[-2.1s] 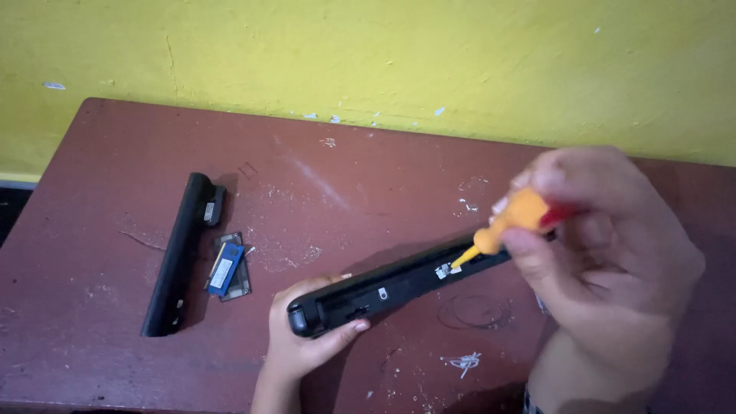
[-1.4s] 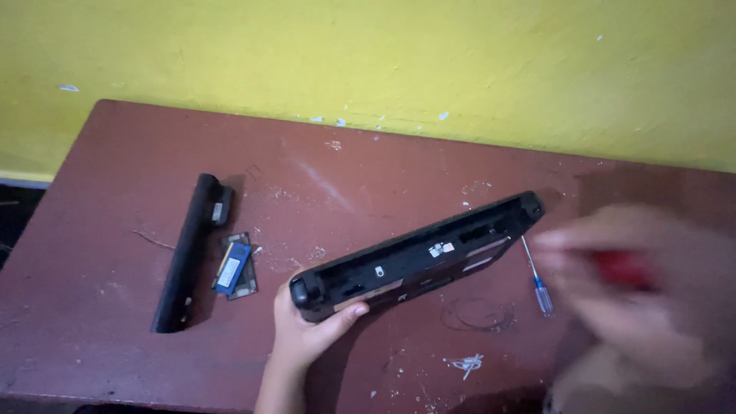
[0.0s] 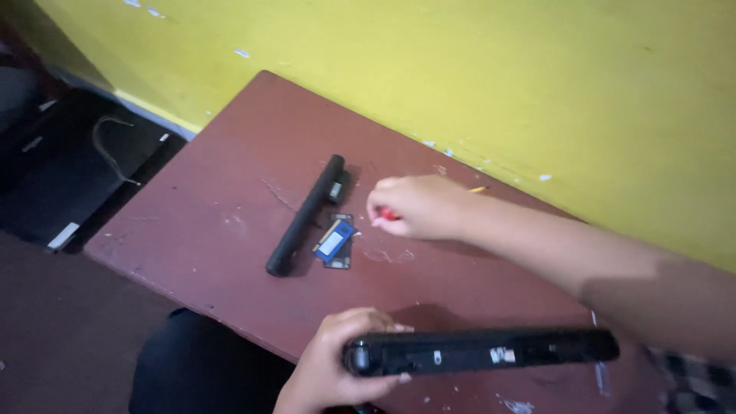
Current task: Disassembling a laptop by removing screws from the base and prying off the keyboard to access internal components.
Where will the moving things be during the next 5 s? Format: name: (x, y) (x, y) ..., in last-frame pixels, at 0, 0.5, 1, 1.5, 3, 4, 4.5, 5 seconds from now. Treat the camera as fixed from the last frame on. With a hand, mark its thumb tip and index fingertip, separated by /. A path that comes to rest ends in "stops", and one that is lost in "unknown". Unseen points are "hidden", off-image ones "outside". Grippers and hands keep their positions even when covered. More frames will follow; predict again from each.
black HP laptop: (481, 351) (425, 347) (454, 351) (535, 308) (504, 295) stops
orange screwdriver with red cap: (412, 208) (355, 207) (408, 205) (702, 375) (614, 282) (615, 285) (616, 285) (614, 277)
left hand: (409, 380)/(398, 342) (358, 362)/(363, 341) (387, 376)/(372, 343) (467, 330)/(453, 297) (463, 313)/(446, 283) stops
right hand: (380, 224)/(381, 222) (330, 215)/(333, 215) (388, 216)/(387, 212) outside/(621, 329) (640, 277)/(617, 286) (639, 287)/(617, 299) (640, 288)/(619, 291) (607, 295)/(642, 250)

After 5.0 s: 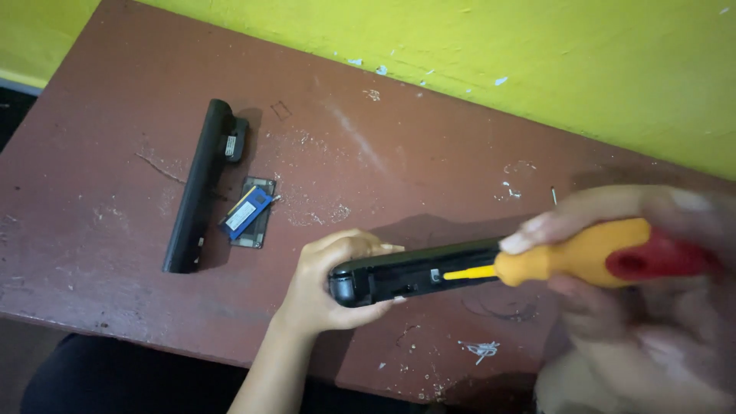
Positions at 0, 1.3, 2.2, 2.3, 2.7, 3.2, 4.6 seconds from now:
black HP laptop: (449, 269) (460, 271) (460, 260) (460, 265) (461, 263) (461, 262) (477, 255)
orange screwdriver with red cap: (575, 258) (547, 249) (567, 264) (568, 269) (568, 266) (562, 262) (528, 307)
right hand: (567, 282)/(618, 213) (614, 270)/(622, 205) (625, 301)/(638, 251) (556, 334)/(633, 257) (582, 294)/(627, 244) (523, 281)/(632, 219) (480, 299)/(466, 288)

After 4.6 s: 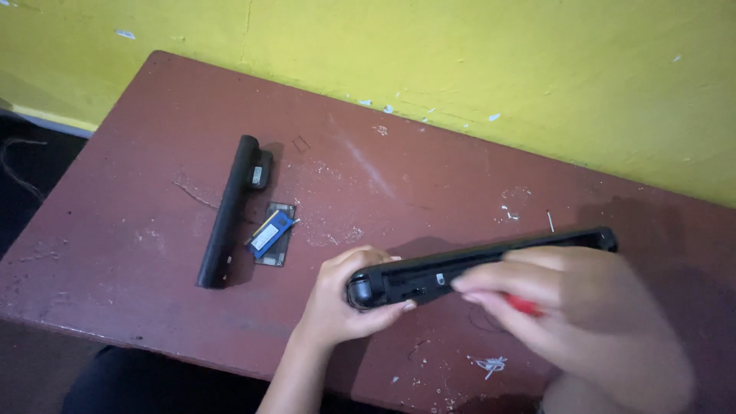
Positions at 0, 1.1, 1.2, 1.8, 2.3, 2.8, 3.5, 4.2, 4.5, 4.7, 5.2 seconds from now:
black HP laptop: (477, 263) (467, 278) (466, 282) (432, 284) (451, 271) (461, 295) (468, 297) (469, 297) (467, 297) (465, 297) (470, 293)
orange screwdriver with red cap: (523, 305) (383, 196) (324, 184) (269, 182) (571, 222) (715, 291) (682, 335) (677, 345) (679, 329) (669, 343) (670, 349)
left hand: (414, 308)/(391, 274) (408, 313)/(394, 279) (406, 316)/(388, 286) (397, 312)/(394, 275) (386, 311)/(375, 274) (392, 330)/(380, 290) (360, 304)/(381, 297) (366, 304)/(384, 296) (364, 304)/(380, 298) (364, 302)/(380, 298) (370, 302)/(383, 300)
right hand: (482, 301)/(469, 289) (373, 206)/(386, 208) (311, 201)/(323, 198) (255, 196)/(270, 194) (546, 137)/(538, 77) (730, 281)/outside (696, 330)/(666, 316) (674, 375)/(668, 321) (678, 349)/(656, 317) (692, 347)/(695, 327) (715, 344)/(698, 341)

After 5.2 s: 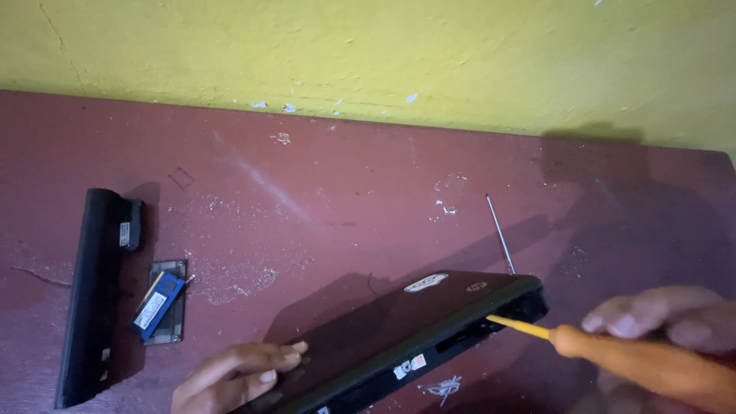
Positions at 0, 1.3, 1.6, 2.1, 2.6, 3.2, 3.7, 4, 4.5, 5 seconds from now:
black HP laptop: (397, 342) (398, 343) (395, 343) (398, 342) (396, 341) (394, 342) (394, 341) (394, 341) (394, 341) (354, 301)
orange screwdriver with red cap: (621, 358) (620, 355) (619, 346) (619, 357) (615, 351) (618, 339) (616, 346) (616, 340) (620, 338) (666, 307)
left hand: (272, 388)/(290, 380) (271, 381)/(293, 369) (272, 381)/(293, 367) (271, 383)/(293, 367) (272, 381)/(294, 366) (267, 385)/(282, 380) (268, 386)/(285, 380) (266, 391)/(281, 377) (271, 377)/(293, 367) (288, 337)/(259, 301)
right hand: (667, 348)/(649, 346) (660, 375)/(655, 325) (710, 371)/(660, 333) (721, 372)/(677, 343) (675, 371)/(675, 320) (686, 344)/(629, 320) (597, 356)/(621, 330) (719, 360)/(642, 318) (595, 316)/(588, 351) outside

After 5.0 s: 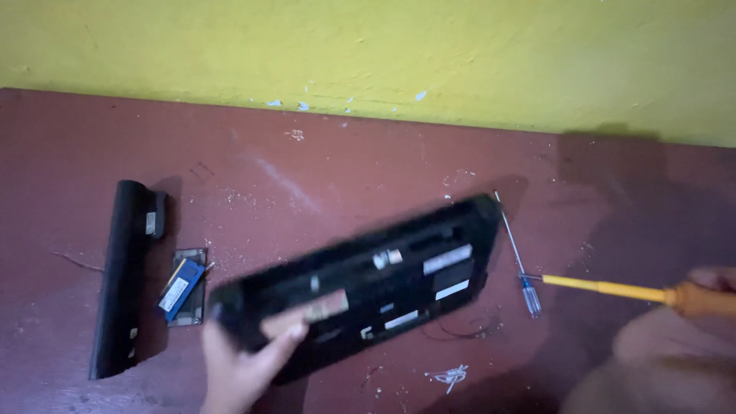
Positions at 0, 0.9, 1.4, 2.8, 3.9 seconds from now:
black HP laptop: (362, 293) (433, 321) (433, 321) (415, 342) (411, 299)
orange screwdriver with red cap: (667, 297) (529, 282) (641, 245) (513, 372) (564, 284)
left hand: (299, 326)/(271, 292) (416, 364)/(389, 310) (185, 273)/(169, 268) outside/(290, 361) (520, 360)/(549, 348)
right hand: outside (563, 261)/(605, 224) (695, 249)/(685, 221) (467, 389)/(483, 313) (555, 316)/(545, 308)

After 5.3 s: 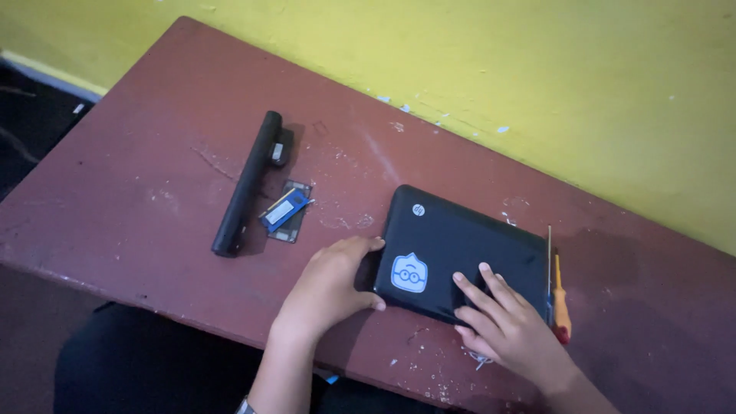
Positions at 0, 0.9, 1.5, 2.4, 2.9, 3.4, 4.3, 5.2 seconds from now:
black HP laptop: (462, 262) (468, 279) (462, 287) (472, 234) stops
left hand: (378, 311)/(380, 243) (372, 292)/(377, 265) (385, 315)/(371, 245) (399, 330)/(393, 225) (401, 326)/(379, 211) (401, 326)/(391, 221) (402, 333)/(387, 220) (411, 323)/(390, 219)
right hand: (459, 326)/(463, 316) (468, 351)/(479, 351) (528, 267)/(513, 248) (452, 237)/(448, 229) (450, 232)/(463, 235) (422, 244)/(437, 231) (440, 232)/(454, 238) (423, 235)/(433, 233)

